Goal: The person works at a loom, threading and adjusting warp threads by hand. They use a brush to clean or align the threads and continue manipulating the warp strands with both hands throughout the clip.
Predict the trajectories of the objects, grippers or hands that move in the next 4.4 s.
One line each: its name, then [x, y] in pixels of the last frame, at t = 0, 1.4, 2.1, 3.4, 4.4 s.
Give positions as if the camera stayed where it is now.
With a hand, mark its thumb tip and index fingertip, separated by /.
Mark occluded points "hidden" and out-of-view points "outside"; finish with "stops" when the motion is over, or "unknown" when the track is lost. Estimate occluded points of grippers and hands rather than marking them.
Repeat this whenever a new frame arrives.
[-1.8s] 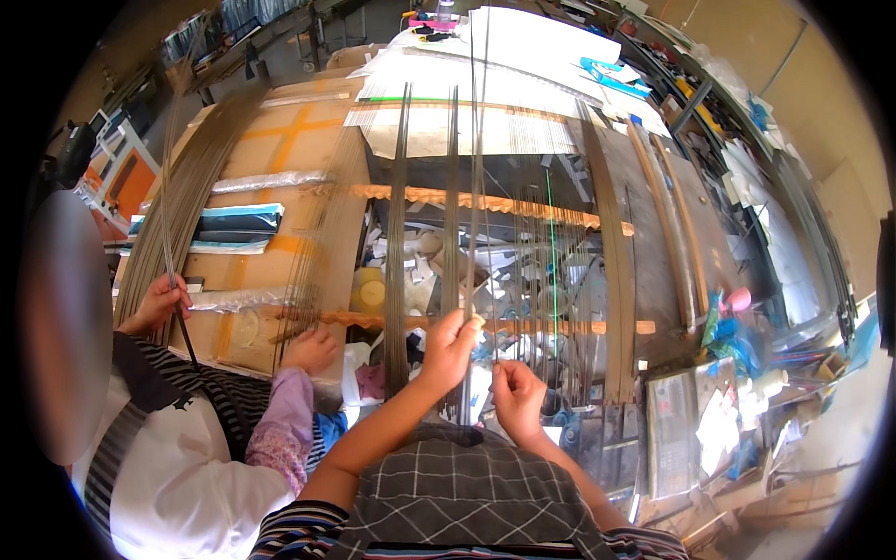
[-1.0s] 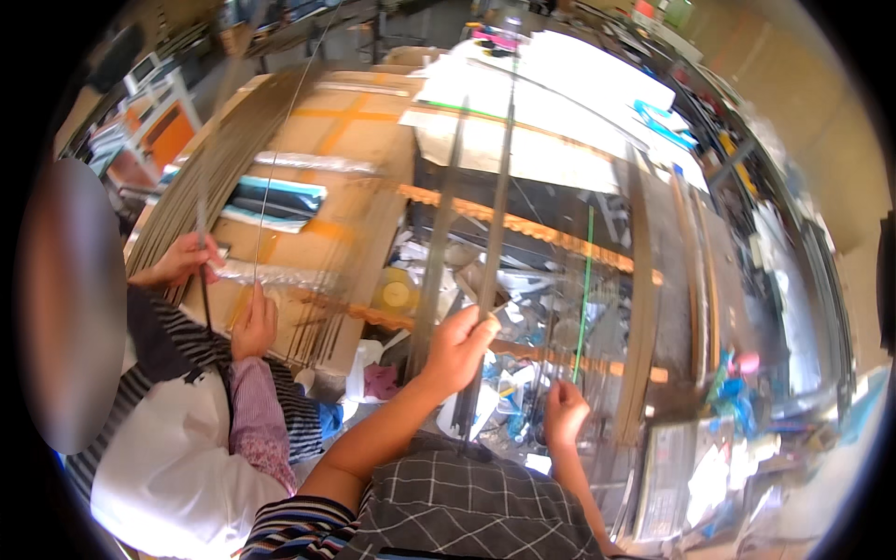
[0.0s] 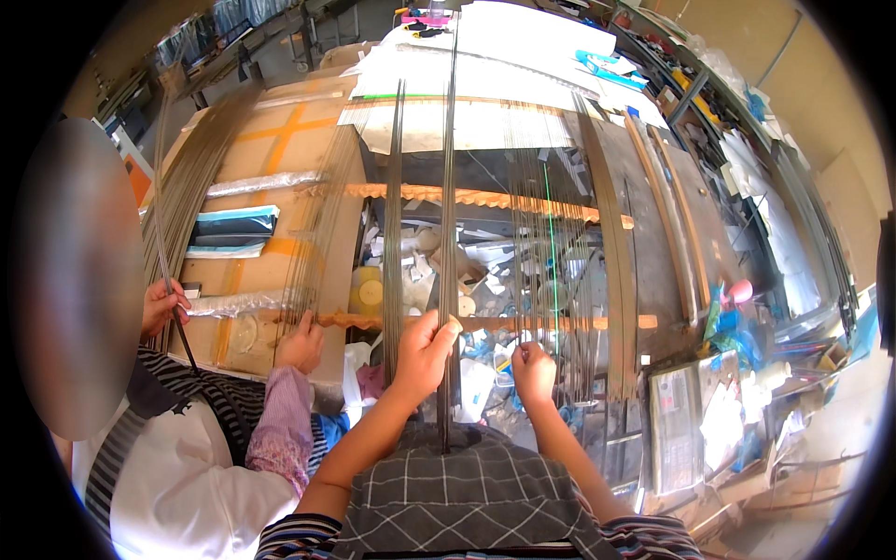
small bundle of thin dark rods: [448, 217] [475, 210] [440, 192] [467, 210] [489, 191]
left hand: [453, 325]/[456, 335] [489, 317]/[479, 331] [446, 293]/[454, 301] [471, 317]/[477, 322] [479, 309]/[488, 302]
right hand: [520, 350]/[522, 351] [492, 369]/[484, 376] [524, 357]/[528, 355] [472, 357]/[472, 356] [518, 349]/[512, 347]

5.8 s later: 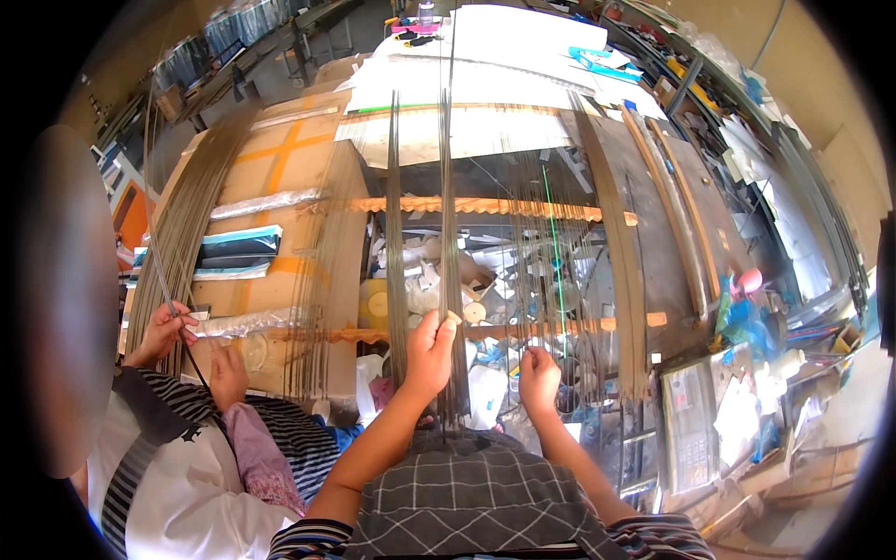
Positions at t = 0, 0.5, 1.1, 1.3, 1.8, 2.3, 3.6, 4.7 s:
small bundle of thin dark rods: [447, 217] [448, 219] [454, 227] [454, 229] [457, 228] [490, 226] [435, 220] [468, 222]
left hand: [451, 322]/[457, 325] [452, 327]/[456, 331] [456, 332]/[460, 335] [456, 333]/[461, 334] [465, 331]/[469, 334] [491, 329]/[498, 322] [446, 324]/[454, 324] [473, 324]/[488, 323]
right hand: [528, 354]/[529, 352] [523, 347]/[525, 347] [517, 352]/[521, 356] [515, 354]/[521, 359] [490, 368]/[492, 371] [488, 373]/[481, 373] [516, 355]/[518, 357] [474, 373]/[468, 375]

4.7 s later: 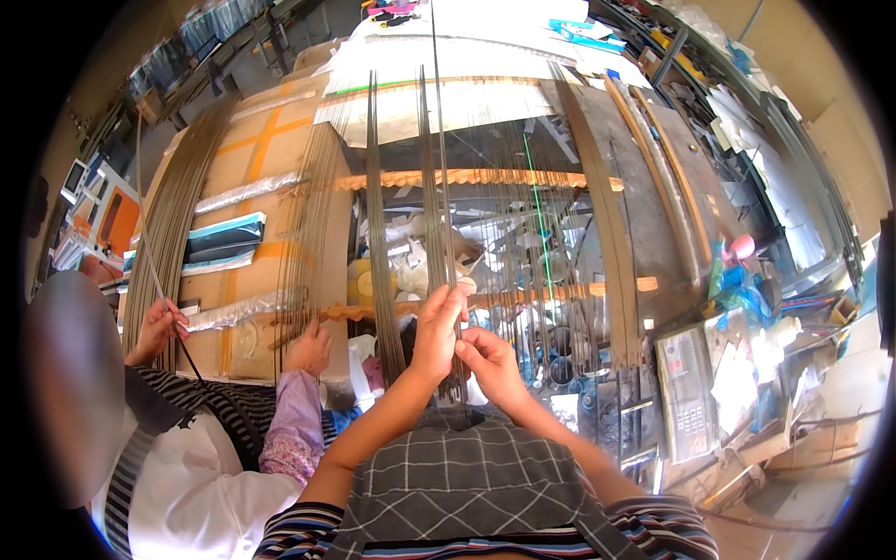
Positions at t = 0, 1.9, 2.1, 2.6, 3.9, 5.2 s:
small bundle of thin dark rods: [445, 189] [415, 198] [417, 200] [427, 193] [397, 152] [406, 183]
left hand: [456, 292]/[471, 291] [428, 299]/[440, 303] [429, 299]/[441, 303] [437, 301]/[448, 305] [408, 247]/[424, 253] [417, 286]/[430, 290]
right hand: [460, 343]/[455, 345] [502, 313]/[505, 313] [502, 313]/[507, 315] [498, 315]/[506, 320] [518, 330]/[519, 327] [504, 300]/[507, 301]

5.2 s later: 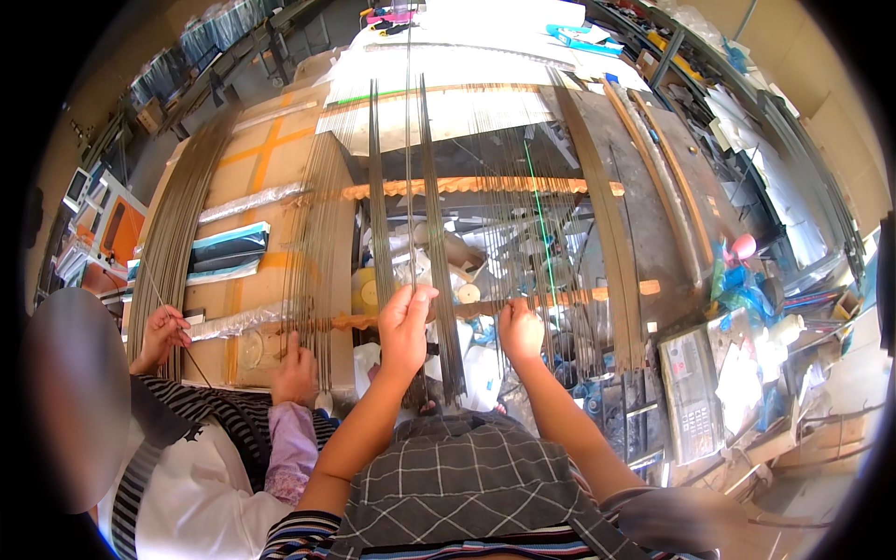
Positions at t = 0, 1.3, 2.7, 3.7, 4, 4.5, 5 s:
small bundle of thin dark rods: [409, 193] [416, 198] [386, 214] [413, 220] [416, 222] [424, 224] [463, 211]
left hand: [422, 294]/[435, 298] [428, 300]/[438, 304] [419, 300]/[428, 306] [448, 320]/[453, 325] [448, 324]/[453, 328] [457, 322]/[461, 325] [494, 305]/[501, 299]
right hand: [508, 306]/[511, 307] [501, 314]/[509, 318] [507, 330]/[511, 328] [498, 311]/[503, 310] [497, 313]/[503, 313] [495, 315]/[503, 318] [490, 348]/[484, 342]

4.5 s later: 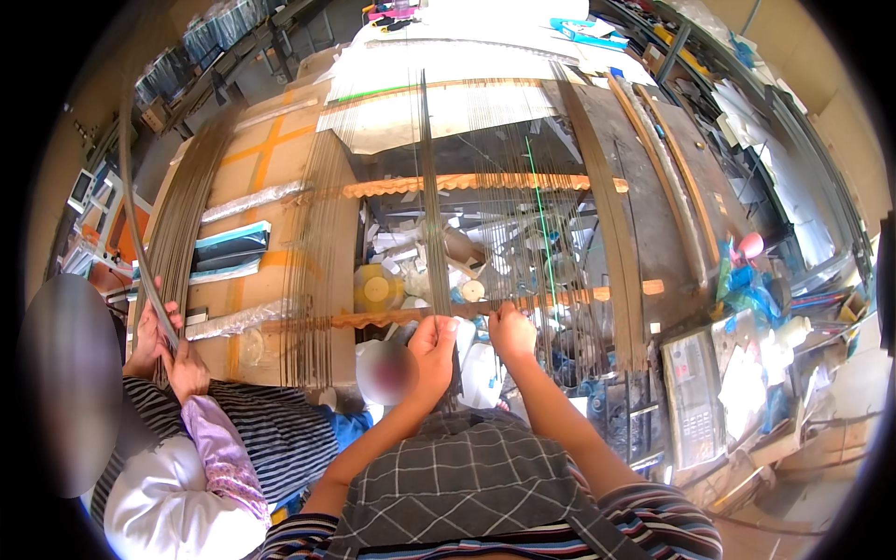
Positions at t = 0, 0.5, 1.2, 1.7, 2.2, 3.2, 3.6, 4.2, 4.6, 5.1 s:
small bundle of thin dark rods: [417, 224] [456, 210] hidden hidden hidden hidden hidden hidden hidden hidden
thick bundle of thin dark rods: [433, 221] [433, 221] [433, 221] [433, 221] [433, 221] [434, 222] [440, 194] [409, 171] [394, 196] [410, 195]
left hand: [451, 323]/[455, 326] [488, 307]/[496, 300] [453, 346]/[444, 331] [444, 351]/[427, 340] [448, 340]/[450, 343] [457, 322]/[457, 318] [460, 317]/[461, 315] [439, 288]/[439, 282] [432, 316]/[431, 311] [440, 319]/[437, 317]
right hand: [493, 314]/[502, 317] [485, 350]/[479, 343] [507, 330]/[509, 321] [499, 325]/[502, 320] [491, 325]/[497, 323] [466, 342]/[463, 347] [478, 343]/[471, 345] [503, 332]/[504, 331] [486, 320]/[489, 324] [454, 338]/[457, 341]

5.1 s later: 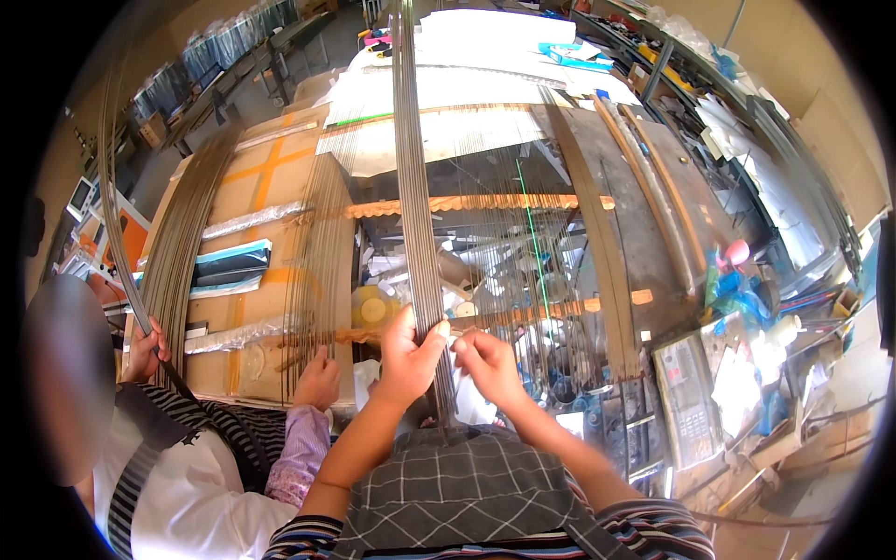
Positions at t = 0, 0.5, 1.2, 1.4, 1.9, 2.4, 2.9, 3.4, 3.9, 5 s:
thick bundle of thin dark rods: [416, 210] [415, 206] [396, 210] [395, 211] [392, 213] [387, 212] [389, 213] [405, 214] [400, 214] [441, 196]
left hand: [444, 325]/[441, 322] [442, 310]/[440, 309] [427, 319]/[425, 317] [428, 322]/[426, 319] [425, 328]/[423, 325] [422, 329]/[419, 328] [423, 330]/[421, 327] [430, 330]/[429, 323] [430, 329]/[429, 324] [455, 321]/[453, 315]
right hand: [456, 346]/[458, 349] [503, 349]/[505, 339] [498, 336]/[499, 328] [496, 335]/[497, 329] unknown

